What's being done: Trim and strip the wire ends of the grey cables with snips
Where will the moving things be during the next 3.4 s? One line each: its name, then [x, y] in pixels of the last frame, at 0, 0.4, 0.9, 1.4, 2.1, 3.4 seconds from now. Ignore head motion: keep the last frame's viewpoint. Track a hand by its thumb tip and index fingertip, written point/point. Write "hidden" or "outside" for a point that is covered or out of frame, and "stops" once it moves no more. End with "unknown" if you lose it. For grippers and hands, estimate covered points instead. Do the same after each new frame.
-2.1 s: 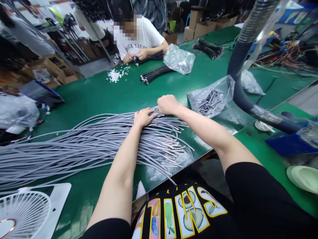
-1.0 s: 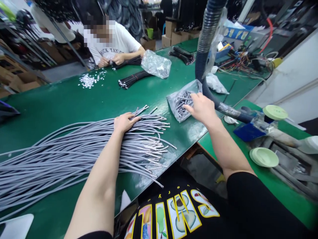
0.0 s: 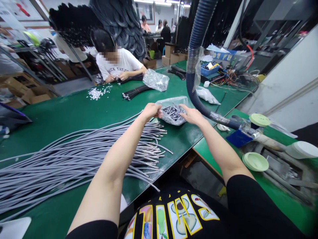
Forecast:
bundle of long grey cables: [75, 159] [75, 159] [75, 159] [75, 159] [47, 169] [62, 162]
clear bag of grey sleeves: [172, 112] [172, 112] [175, 107] [165, 112] [175, 106] [179, 106]
left hand: [163, 107]/[161, 111] [151, 97]/[149, 102] [158, 94]/[158, 97] [121, 147]/[122, 144] [129, 172]/[127, 154] [126, 128]/[123, 126]
right hand: [181, 112]/[180, 104] [188, 98]/[181, 97] [187, 104]/[182, 101] [176, 125]/[170, 120] [164, 117]/[162, 113] [165, 113]/[163, 112]

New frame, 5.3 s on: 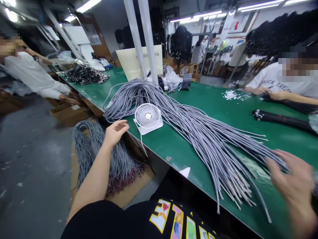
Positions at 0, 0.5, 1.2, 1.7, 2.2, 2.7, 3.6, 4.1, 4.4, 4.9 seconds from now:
bundle of long grey cables: [184, 119] [173, 110] [165, 103] [158, 99] [161, 98] [174, 100] [179, 107] [179, 109] [181, 110] [175, 109]
left hand: [130, 127]/[128, 121] [128, 116]/[114, 105] [118, 109]/[109, 107] [115, 102]/[107, 102] [122, 109]/[112, 99] [155, 125]/[160, 107] [218, 122]/[213, 122] [222, 125]/[212, 126] [221, 127]/[216, 124] [217, 132]/[216, 125]

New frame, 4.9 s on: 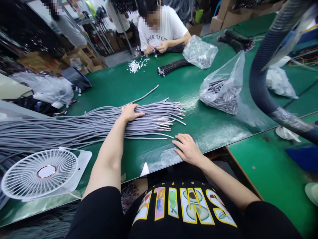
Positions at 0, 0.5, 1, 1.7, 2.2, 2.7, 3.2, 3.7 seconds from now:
bundle of long grey cables: [84, 127] [82, 133] [68, 136] [82, 129] [104, 123] [103, 124] [107, 122] [114, 123]
clear bag of grey sleeves: [223, 88] [223, 88] [223, 88] [223, 88] [223, 88] [219, 83] [194, 109] [201, 115]
left hand: [144, 113]/[140, 107] [141, 119]/[136, 106] [122, 168]/[120, 161] [152, 123]/[151, 118] stops
right hand: [175, 149]/[172, 142] [176, 148]/[175, 143] [181, 142]/[178, 139] [176, 110]/[172, 103] [182, 111]/[180, 104] [204, 96]/[208, 100] [195, 115]/[195, 94] [206, 105]/[201, 105]

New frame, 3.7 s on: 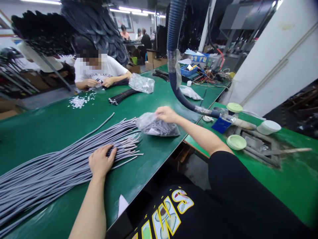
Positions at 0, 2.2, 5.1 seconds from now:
bundle of long grey cables: [60, 171] outside outside
clear bag of grey sleeves: [158, 125] [179, 98] [179, 98]
left hand: [115, 148]/[113, 146] [117, 149]/[114, 145] outside
right hand: [157, 117]/[154, 118] [172, 119]/[167, 116] unknown

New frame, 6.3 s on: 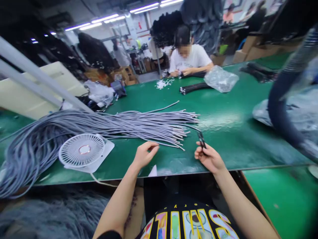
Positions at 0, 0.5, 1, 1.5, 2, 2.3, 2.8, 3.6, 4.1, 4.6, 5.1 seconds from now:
bundle of long grey cables: [102, 123] [102, 123] [102, 123] [118, 122] [150, 127] [154, 127] [153, 126] [152, 120] [152, 120] [126, 118] [130, 115]
clear bag of white pieces: [301, 110] [301, 110] [301, 110] [301, 110] [301, 110] [301, 110] outside [247, 124] [233, 128] stops
black snips: [202, 141] [207, 147] [205, 147] [210, 147] [235, 148] outside outside [290, 119] [276, 146] [210, 132] [194, 114]
small white desk fan: [85, 151] [86, 151] [95, 152] stops
left hand: [157, 146]/[159, 146] [103, 151]/[100, 147] [138, 141]/[141, 138] [161, 108]/[161, 106] [167, 114]/[163, 115] [166, 112]/[163, 114] [162, 109]/[161, 111] [233, 129]/[231, 131] [201, 128]/[203, 126] [178, 114]/[175, 115] [174, 117]/[174, 119]
right hand: [202, 149]/[199, 144] [198, 151]/[197, 151] [200, 144]/[197, 145] [205, 144]/[200, 144] [223, 147]/[217, 148] outside outside [276, 115]/[270, 121] [255, 137]/[256, 130] [208, 132]/[203, 130] [189, 113]/[190, 118]

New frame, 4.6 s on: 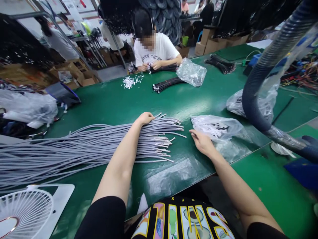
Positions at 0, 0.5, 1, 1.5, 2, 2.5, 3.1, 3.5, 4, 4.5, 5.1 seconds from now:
bundle of long grey cables: [79, 146] [82, 147] [90, 147] [95, 145] stops
black snips: [194, 135] [176, 121] [172, 133] [171, 133] [167, 136] [171, 133] [170, 131] [168, 131] [167, 131] [166, 131] [166, 134]
left hand: [155, 119]/[153, 120] [152, 128]/[152, 130] [157, 138]/[158, 138] stops
right hand: [192, 136]/[187, 133] [169, 122]/[172, 126] [167, 134]/[172, 136] [166, 135]/[172, 136] [162, 137]/[166, 138] [166, 135]/[171, 135] [164, 134]/[168, 136] [163, 133]/[168, 136] [163, 133]/[167, 136] [161, 133]/[165, 136] [162, 136]/[161, 134]

